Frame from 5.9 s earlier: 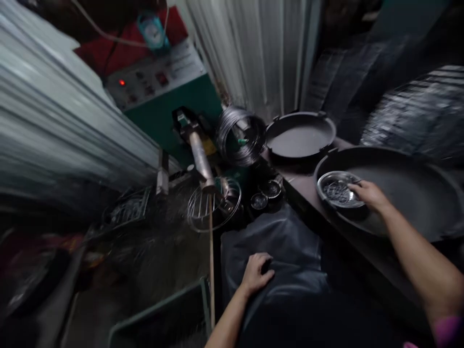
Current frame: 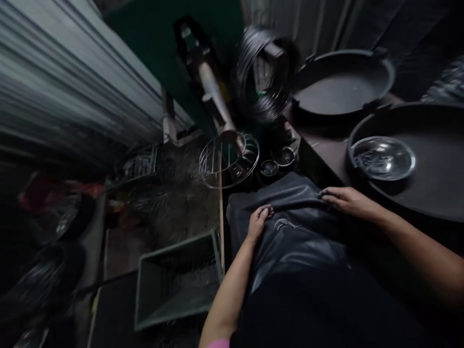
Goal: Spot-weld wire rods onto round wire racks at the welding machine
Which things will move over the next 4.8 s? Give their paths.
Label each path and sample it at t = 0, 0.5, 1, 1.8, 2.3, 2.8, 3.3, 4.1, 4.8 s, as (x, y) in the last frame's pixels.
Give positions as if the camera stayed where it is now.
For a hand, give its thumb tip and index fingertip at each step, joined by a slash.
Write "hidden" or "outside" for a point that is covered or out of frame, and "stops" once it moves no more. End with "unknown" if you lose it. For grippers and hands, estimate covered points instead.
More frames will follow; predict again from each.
left hand: (267, 210)/(271, 206) (264, 212)/(270, 209) (279, 227)/(283, 217) (281, 229)/(281, 230) (291, 229)/(289, 218) (286, 223)/(282, 221) (285, 216)/(280, 213) (284, 220)/(279, 219) (283, 217)/(279, 212)
right hand: (320, 197)/(317, 200) (296, 221)/(291, 218) (291, 225)/(288, 227) (303, 226)/(297, 229) (292, 228)/(296, 231) (287, 232)/(289, 235) (289, 225)/(288, 227) (282, 230)/(281, 230) (288, 225)/(290, 230)

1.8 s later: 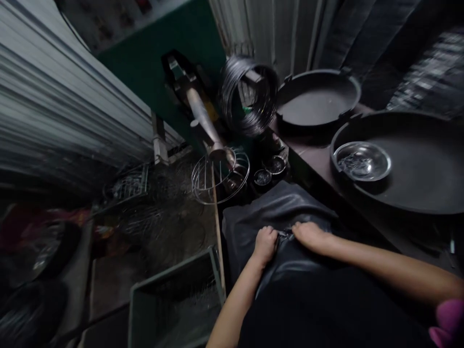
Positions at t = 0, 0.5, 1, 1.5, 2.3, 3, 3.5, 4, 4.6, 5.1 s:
left hand: (277, 238)/(277, 239) (286, 238)/(284, 226) (281, 232)/(278, 230) (279, 225)/(274, 222) (279, 229)/(274, 228) (277, 226)/(274, 221) (282, 237)/(278, 226) (278, 223)/(282, 226) (279, 225)/(279, 223) (270, 229)/(272, 226)
right hand: (298, 233)/(293, 236) (287, 236)/(291, 238) (283, 241)/(285, 243) (284, 233)/(284, 235) (278, 239)/(277, 239) (283, 234)/(286, 238) (285, 236)/(286, 239) (292, 228)/(290, 229) (283, 227)/(284, 230) (293, 217)/(292, 221)

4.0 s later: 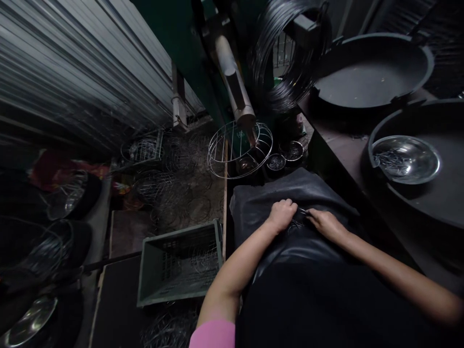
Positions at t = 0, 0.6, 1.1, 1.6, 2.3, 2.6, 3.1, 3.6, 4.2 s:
bunch of short wire rods: (299, 216) (299, 215) (291, 221) (287, 224) (297, 221) (300, 222) (292, 222) stops
left hand: (293, 209)/(296, 213) (295, 211)/(294, 209) (284, 214)/(286, 211) (274, 220)/(276, 215) (290, 227)/(299, 219) (294, 224)/(297, 221) (292, 226)/(288, 224) (287, 220)/(287, 216) (285, 213)/(288, 209)
right hand: (307, 217)/(305, 218) (299, 214)/(300, 218) (312, 206)/(309, 210) (300, 221)/(301, 223) (303, 225)/(305, 227) (313, 215)/(309, 216) (307, 212)/(302, 213) (300, 212)/(299, 213) (306, 212)/(300, 211)

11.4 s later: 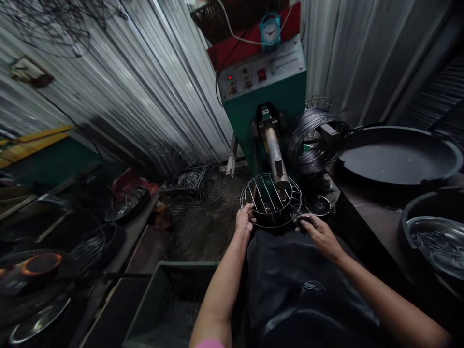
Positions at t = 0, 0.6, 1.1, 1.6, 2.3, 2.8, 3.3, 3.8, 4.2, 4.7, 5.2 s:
right hand: (302, 220)/(299, 219) (288, 212)/(286, 213) (287, 209)/(285, 210) (286, 204)/(285, 207) (294, 205)/(291, 205) (329, 249)/(327, 248) (336, 255)/(336, 251) (330, 250)/(332, 251) (290, 214)/(289, 214) (287, 210)/(286, 211) (285, 205)/(285, 208)

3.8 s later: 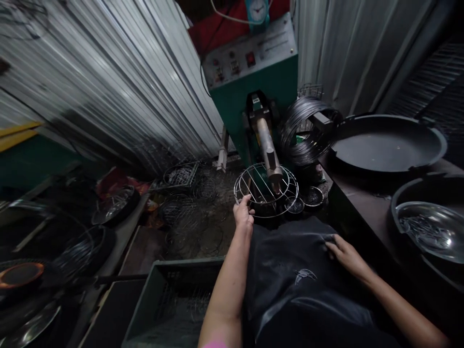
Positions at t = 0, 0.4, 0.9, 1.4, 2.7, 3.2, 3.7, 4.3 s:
right hand: (324, 240)/(325, 240) (284, 207)/(283, 207) (281, 203)/(280, 204) (279, 198)/(279, 200) (332, 251)/(322, 245) (332, 256)/(326, 252) (339, 256)/(334, 250) (294, 210)/(291, 207)

